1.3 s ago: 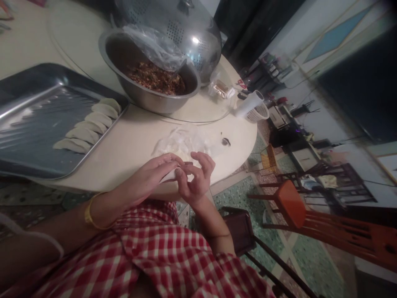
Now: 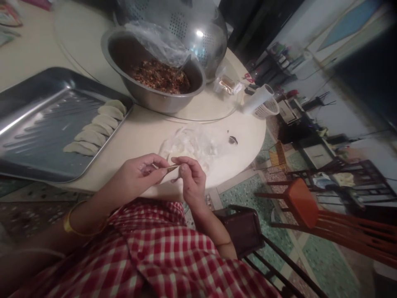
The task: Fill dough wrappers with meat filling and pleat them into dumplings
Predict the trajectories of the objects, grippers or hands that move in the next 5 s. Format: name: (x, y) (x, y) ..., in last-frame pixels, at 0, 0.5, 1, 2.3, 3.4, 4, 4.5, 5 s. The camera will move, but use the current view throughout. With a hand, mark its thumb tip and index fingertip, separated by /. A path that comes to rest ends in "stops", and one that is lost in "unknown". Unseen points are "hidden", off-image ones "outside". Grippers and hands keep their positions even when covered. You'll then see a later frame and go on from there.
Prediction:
pale filled dumpling: (171, 173) (167, 172) (162, 171) (156, 171) (157, 171) (156, 169) (150, 171) (150, 171)
left hand: (168, 170)/(168, 169) (162, 168)/(162, 169) (162, 166)/(161, 169) (156, 165)/(156, 167) (158, 164)/(160, 169) (150, 164)/(151, 164) (151, 169)/(150, 173) (152, 167)/(149, 169)
right hand: (182, 165)/(177, 161) (166, 174)/(169, 161) (166, 168)/(168, 161) (160, 173)/(162, 163) (165, 170)/(167, 162) (166, 168)/(165, 162) (161, 170)/(159, 162) (155, 175)/(157, 162)

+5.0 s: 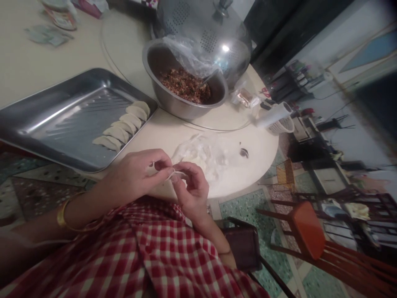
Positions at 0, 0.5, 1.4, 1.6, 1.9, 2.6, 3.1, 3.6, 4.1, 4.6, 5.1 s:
pale filled dumpling: (169, 174) (166, 175) (173, 167) (176, 167) (181, 164) (193, 169) (193, 171) (191, 173) stops
left hand: (171, 170)/(167, 171) (171, 175)/(173, 172) (168, 169)/(165, 169) (175, 169)/(176, 150) (186, 162)/(189, 152) (190, 168)/(189, 165) (191, 175)/(191, 171) (193, 172)/(191, 171) (191, 168)/(193, 167) (191, 172)/(197, 170) (197, 174)/(196, 173)
right hand: (173, 178)/(177, 166) (179, 173)/(181, 165) (187, 170)/(187, 161) (191, 168)/(186, 157) (199, 175)/(198, 148) (204, 175)/(207, 169) (206, 173)/(203, 172) (204, 176)/(199, 174) (209, 177)/(204, 172) (206, 175)/(202, 176) (206, 171)/(200, 173)

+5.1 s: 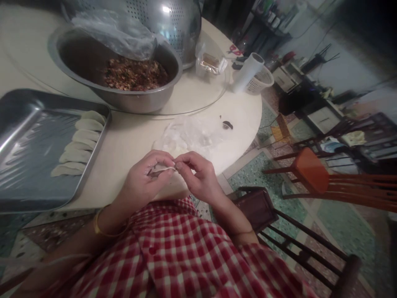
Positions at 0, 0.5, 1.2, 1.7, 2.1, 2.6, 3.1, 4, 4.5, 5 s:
pale filled dumpling: (166, 171) (166, 168) (166, 169) (168, 167) (169, 169) (169, 168) (175, 175) (178, 185) (175, 178) (174, 178)
left hand: (171, 169)/(171, 168) (170, 169)/(171, 167) (172, 169)/(172, 167) (174, 169)/(178, 159) (171, 167)/(173, 165) (175, 164)/(175, 166) (174, 162)/(184, 166) (179, 188)/(188, 178) (172, 179)/(177, 177) (173, 178)/(176, 175)
right hand: (177, 163)/(173, 167) (178, 167)/(172, 161) (178, 166)/(174, 168) (180, 166)/(179, 164) (182, 171)/(178, 163) (178, 173)/(174, 167) (176, 173)/(170, 159) (191, 153)/(164, 149) (184, 159)/(165, 152) (181, 159)/(162, 151)

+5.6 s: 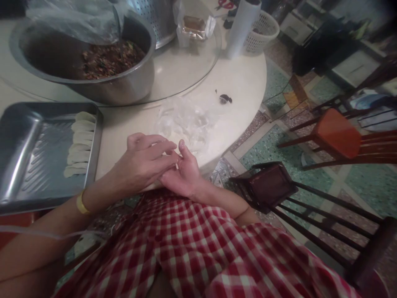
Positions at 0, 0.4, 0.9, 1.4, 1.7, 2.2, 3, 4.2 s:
left hand: (172, 166)/(176, 165) (179, 164)/(179, 165) (180, 167)/(182, 166) (162, 163)/(164, 161) (162, 163)/(165, 162) (167, 163)/(168, 161) (159, 161)/(160, 160) (152, 164)/(153, 168)
right hand: (178, 143)/(161, 143) (181, 143)/(161, 145) (181, 145)/(161, 145) (183, 143)/(159, 137) (182, 144)/(159, 138) (180, 147)/(160, 139) (182, 144)/(161, 137) (182, 142)/(163, 134)

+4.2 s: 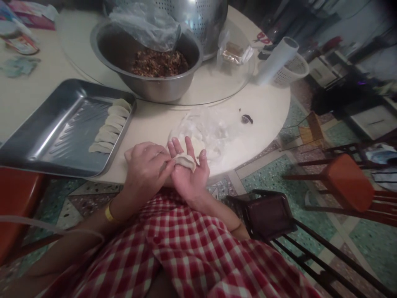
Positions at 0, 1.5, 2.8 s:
pale filled dumpling: (183, 162) (165, 162) (78, 156)
left hand: (172, 160)/(171, 164) (156, 160)/(158, 159) (59, 169)/(69, 154)
right hand: (203, 148)/(187, 136) (181, 145)/(163, 136) (135, 132)/(110, 127)

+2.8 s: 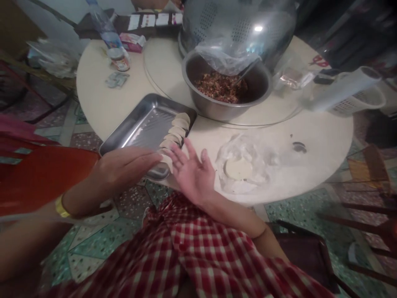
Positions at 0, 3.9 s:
right hand: (203, 147)/(186, 140) (299, 187)/(283, 164)

